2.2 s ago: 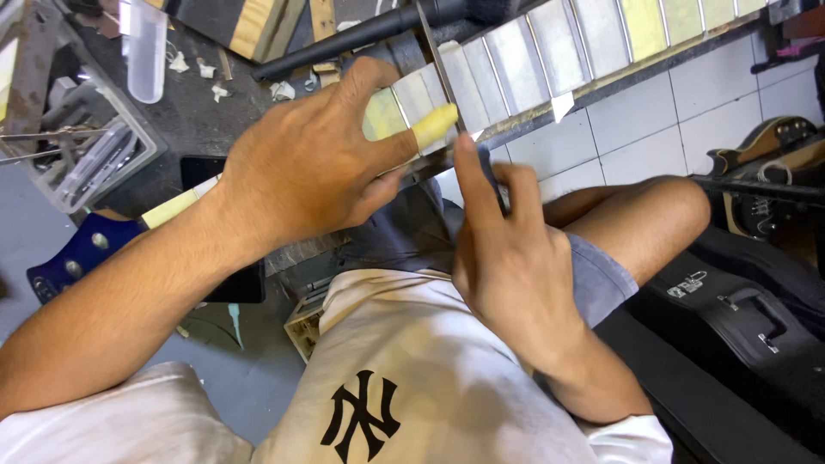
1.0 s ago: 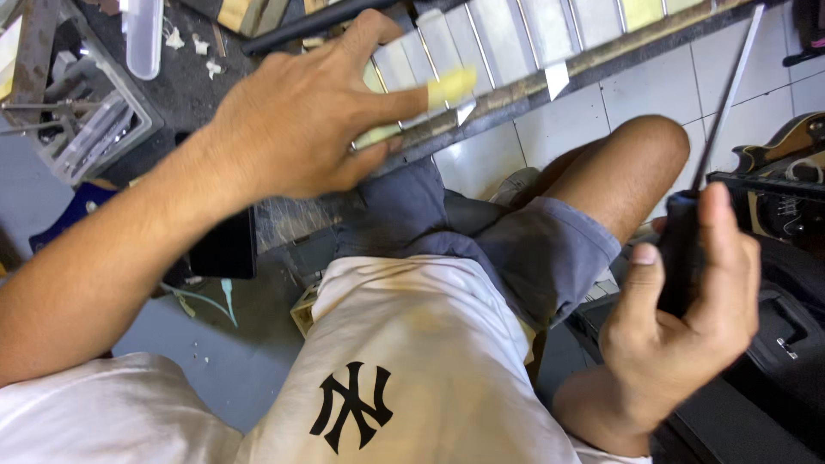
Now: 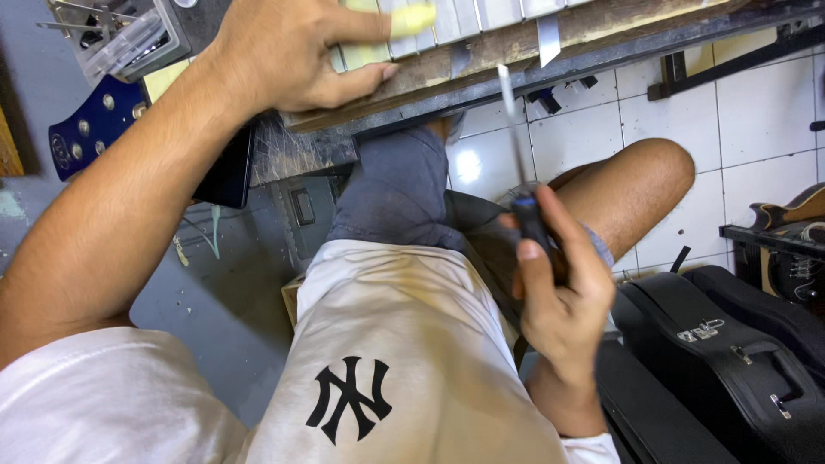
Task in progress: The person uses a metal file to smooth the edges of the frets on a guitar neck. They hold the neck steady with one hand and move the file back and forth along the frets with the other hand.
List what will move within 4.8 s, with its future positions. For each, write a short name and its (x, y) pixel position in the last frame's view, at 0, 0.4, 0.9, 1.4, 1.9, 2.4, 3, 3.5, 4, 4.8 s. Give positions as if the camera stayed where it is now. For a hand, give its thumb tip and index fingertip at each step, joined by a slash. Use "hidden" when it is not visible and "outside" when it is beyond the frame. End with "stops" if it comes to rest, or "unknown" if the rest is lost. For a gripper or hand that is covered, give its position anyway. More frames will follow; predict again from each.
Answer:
metal file with black and blue handle: (522, 180) (457, 137) (444, 82) (522, 81) (497, 116) (486, 31) (491, 84) (491, 100) (497, 37) (497, 92)
left hand: (389, 63)/(385, 49) (385, 71)/(397, 67) (373, 82)/(386, 77) (386, 66)/(393, 40) (382, 52)/(450, 30) (396, 55)/(425, 52) (392, 48)/(450, 30) (395, 42)/(446, 32) (387, 46)/(449, 34) (397, 47)/(430, 47)
right hand: (532, 238)/(549, 189) (470, 203)/(478, 154) (457, 153)/(463, 101) (526, 155)/(553, 101) (506, 184)/(517, 139) (499, 103)/(512, 48) (498, 146)/(510, 90) (502, 168)/(510, 115) (511, 104)/(527, 54) (510, 157)/(520, 108)

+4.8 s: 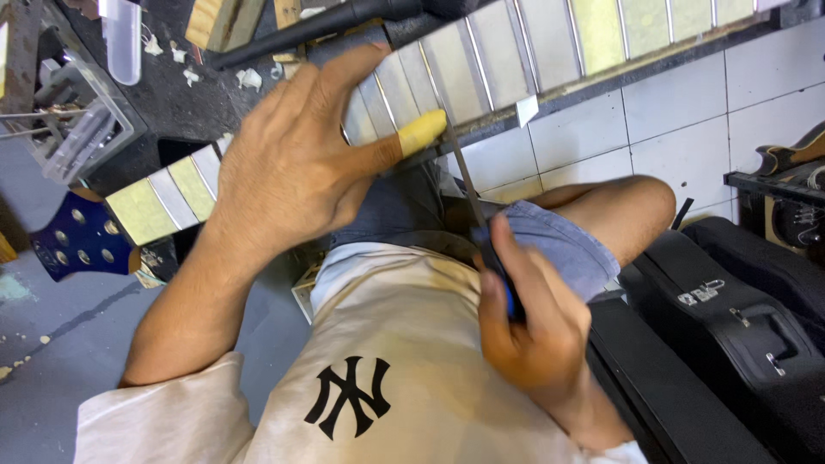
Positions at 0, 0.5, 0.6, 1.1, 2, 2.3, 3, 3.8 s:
metal file with black and blue handle: (472, 200) (470, 193) (457, 163) (459, 159) (478, 171) (473, 216) (463, 184) (444, 113)
left hand: (363, 146)/(398, 141) (367, 145)/(398, 137) (363, 145)/(390, 137) (368, 143)/(398, 146) (364, 144)/(387, 155) (358, 140)/(394, 149) (356, 134)/(398, 141) (363, 129)/(409, 127)
right hand: (491, 267)/(497, 219) (488, 259)/(496, 208) (472, 223)/(476, 164) (474, 223)/(486, 161) (506, 241)/(512, 177) (492, 276)/(496, 235) (477, 240)/(478, 193) (465, 210)/(468, 147)

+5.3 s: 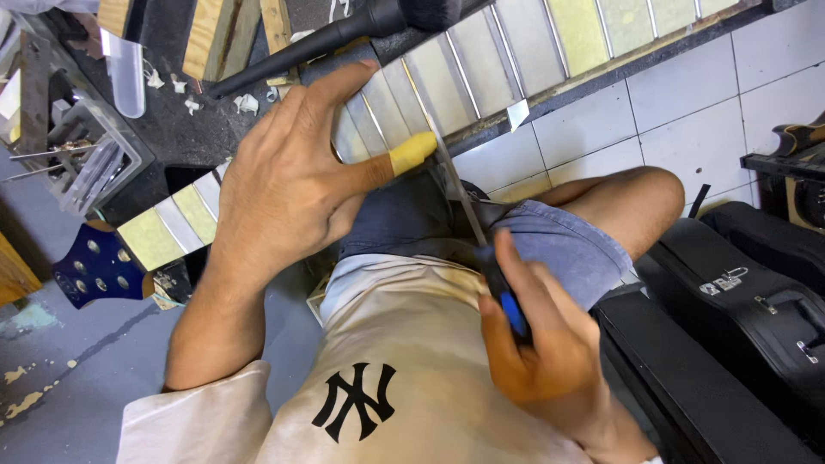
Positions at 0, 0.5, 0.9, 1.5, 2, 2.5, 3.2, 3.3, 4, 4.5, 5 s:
metal file with black and blue handle: (472, 219) (476, 227) (474, 167) (438, 149) (457, 171) (440, 156) (460, 198) (467, 215) (432, 124) (437, 142) (456, 210)
left hand: (350, 163)/(392, 167) (352, 158)/(388, 160) (363, 160)/(377, 168) (349, 159)/(382, 163) (353, 163)/(384, 171) (349, 160)/(383, 164) (361, 153)/(390, 155) (363, 156)/(390, 153) (358, 150)/(379, 149) (348, 149)/(386, 137) (375, 151)/(375, 160)
right hand: (488, 285)/(499, 230) (487, 288)/(501, 235) (483, 243)/(504, 185) (458, 230)/(462, 178) (476, 238)/(479, 186) (472, 232)/(455, 182) (478, 272)/(487, 221) (478, 281)/(487, 236) (453, 209)/(456, 135) (455, 225)/(466, 153) (478, 268)/(462, 227)

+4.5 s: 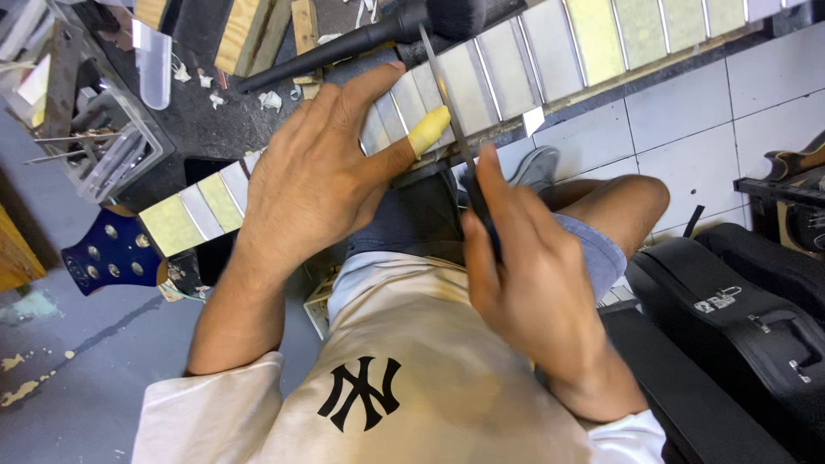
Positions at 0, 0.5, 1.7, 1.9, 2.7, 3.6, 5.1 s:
metal file with black and blue handle: (462, 144) (474, 212) (465, 157) (454, 129) (482, 137) (451, 123) (456, 129)
left hand: (374, 148)/(411, 138) (399, 152)/(398, 160) (368, 147)/(432, 127) (367, 144)/(428, 126) (373, 161)/(430, 131) (382, 142)/(427, 116) (374, 153)/(430, 122)
right hand: (474, 224)/(489, 155) (491, 269)/(479, 227) (477, 219)/(473, 167) (473, 217)/(471, 159) (492, 223)/(483, 173) (470, 226)/(472, 157) (472, 218)/(483, 155)

